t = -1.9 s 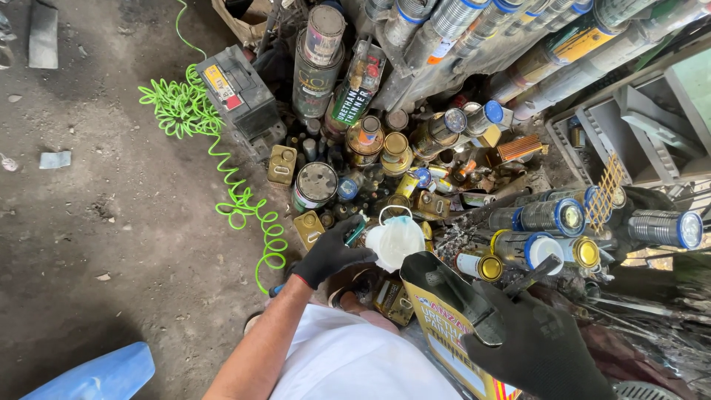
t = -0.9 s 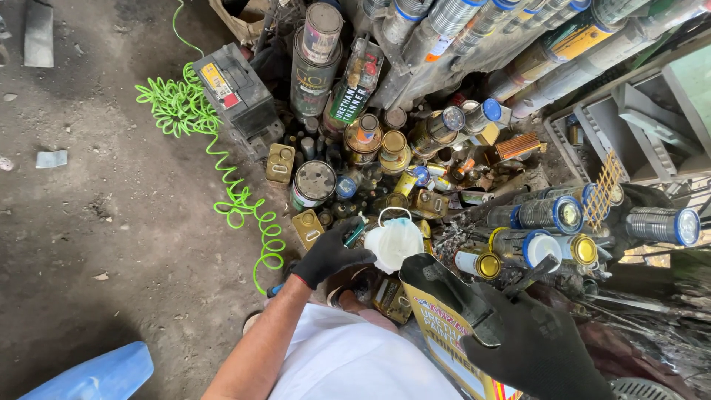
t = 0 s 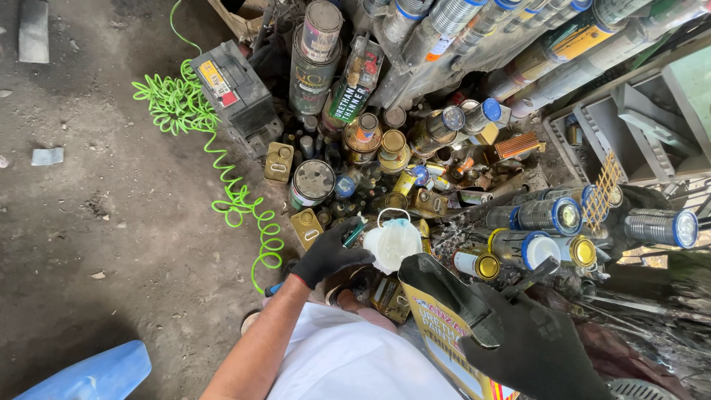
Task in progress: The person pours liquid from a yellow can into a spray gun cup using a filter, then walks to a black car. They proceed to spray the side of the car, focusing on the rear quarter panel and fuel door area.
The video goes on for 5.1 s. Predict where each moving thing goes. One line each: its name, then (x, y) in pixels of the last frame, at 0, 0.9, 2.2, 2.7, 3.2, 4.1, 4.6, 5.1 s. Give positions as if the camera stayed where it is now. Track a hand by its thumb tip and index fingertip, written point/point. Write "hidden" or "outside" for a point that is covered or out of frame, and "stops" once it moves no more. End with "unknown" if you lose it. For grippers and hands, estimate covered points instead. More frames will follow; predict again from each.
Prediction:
yellow cut-open metal can: (449, 326) (451, 325) (452, 328) (454, 331) (455, 334) (457, 338) stops
right hand: (462, 340)/(474, 276) (466, 343)/(477, 277) (465, 344)/(479, 282) (466, 348)/(480, 282) (467, 352)/(484, 288) (469, 358)/(487, 295) (472, 359)/(488, 298) (476, 361)/(492, 302)

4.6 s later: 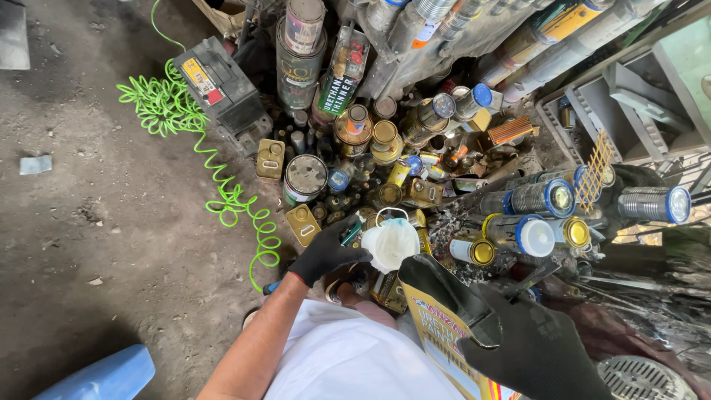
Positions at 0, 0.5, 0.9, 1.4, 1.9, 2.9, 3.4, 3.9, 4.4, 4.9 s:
yellow cut-open metal can: (449, 327) (452, 326) (455, 322) (461, 321) (470, 317) (477, 306) stops
spray gun with white cup: (353, 234) (358, 233) (361, 231) (368, 230) (377, 228) (384, 223) stops
face mask used as a filter: (391, 244) (395, 244) (398, 244) (404, 244) (412, 242) (419, 238) stops
left hand: (368, 258)/(356, 217) (372, 257)/(361, 217) (374, 257)/(364, 217) (381, 255)/(372, 213) (389, 252)/(382, 214) (396, 246)/(386, 209) stops
right hand: (464, 344)/(478, 284) (468, 346)/(483, 287) (470, 340)/(487, 280) (477, 340)/(492, 277) (487, 335)/(503, 278) (491, 324)/(504, 266) (490, 325)/(510, 272) (492, 329)/(510, 277) (493, 325)/(511, 274) (489, 329)/(505, 275)

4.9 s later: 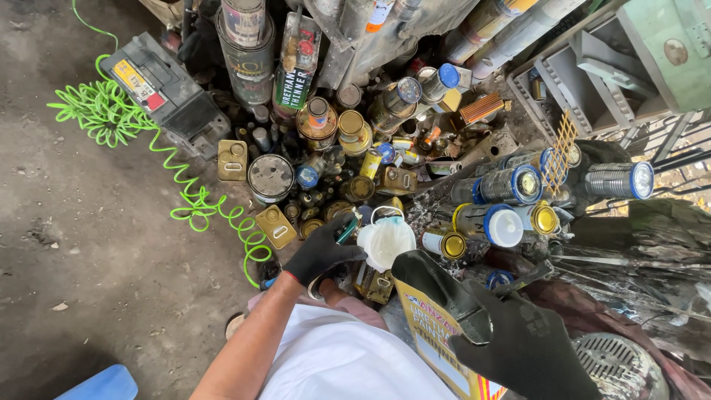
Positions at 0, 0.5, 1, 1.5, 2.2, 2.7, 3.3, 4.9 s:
yellow cut-open metal can: (441, 322) (440, 325) (438, 327) (439, 327) (443, 329) (442, 329) (475, 324) (554, 293)
spray gun with white cup: (349, 231) (349, 232) (349, 233) (349, 233) (351, 232) (352, 234) (354, 230) (368, 236)
left hand: (362, 255)/(353, 215) (362, 256)/(353, 216) (362, 257)/(353, 216) (362, 257)/(353, 217) (364, 258)/(356, 219) (365, 258)/(358, 220) (360, 253)/(353, 215) (376, 250)/(381, 225)
right hand: (454, 343)/(469, 283) (453, 343)/(467, 283) (453, 345)/(465, 287) (455, 345)/(465, 284) (457, 347)/(468, 282) (456, 347)/(468, 287) (460, 358)/(493, 299) (480, 289)/(534, 303)

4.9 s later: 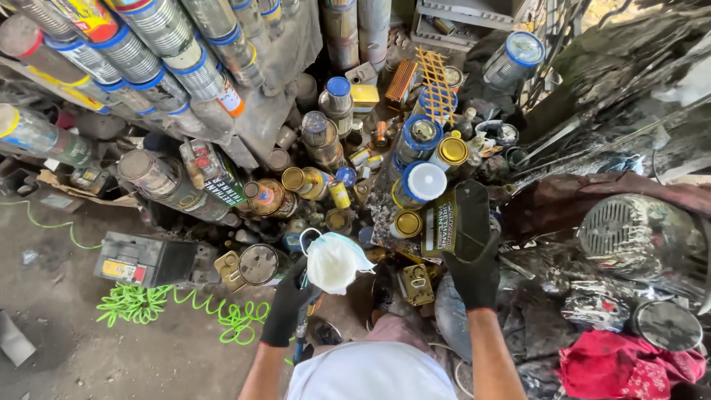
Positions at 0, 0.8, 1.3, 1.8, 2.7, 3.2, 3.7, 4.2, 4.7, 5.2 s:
spray gun with white cup: (308, 278) (277, 291) (256, 318) (251, 324) (264, 310) (275, 301) (302, 284) (332, 267) (328, 259) (329, 256)
face mask used as a filter: (336, 262) (308, 268) (285, 292) (282, 299) (271, 307) (285, 324) (316, 329) (392, 296) (474, 217) (476, 207)
left hand: (319, 285)/(316, 260) (292, 302)/(279, 274) (269, 329)/(257, 296) (265, 335)/(250, 306) (265, 329)/(251, 303) (263, 320)/(254, 299) (284, 299)/(277, 281) (313, 277)/(311, 259) (313, 271)/(309, 254) (315, 264)/(314, 252)

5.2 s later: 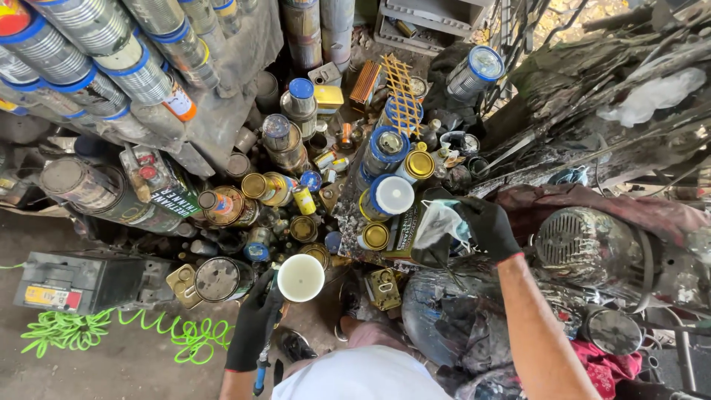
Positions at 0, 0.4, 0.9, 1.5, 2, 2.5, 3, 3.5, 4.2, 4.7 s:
spray gun with white cup: (292, 278) (298, 276) (297, 274) (298, 274) (292, 281) (290, 281) (278, 296) (210, 349) outside outside
face mask used as a filter: (441, 223) (449, 218) (438, 199) (438, 197) (444, 197) (449, 196) (449, 196) hidden hidden hidden
white round cup lid: (394, 194) (394, 194) (394, 194) (394, 194) (394, 194) (382, 199) (268, 303) (197, 380) outside outside
left hand: (278, 289)/(276, 274) (283, 288)/(279, 271) (283, 283)/(280, 267) (283, 284)/(278, 267) (279, 292)/(272, 274) (273, 295)/(262, 277) (261, 309)/(251, 290) (213, 356)/(205, 334) outside outside
right hand: (458, 207)/(457, 201) (469, 213)/(463, 203) (456, 189)/(458, 184) (463, 182)/(459, 191) (401, 211)/(398, 174) (390, 203)/(369, 175) (289, 314)/(236, 287) (225, 370)/(166, 390) outside outside

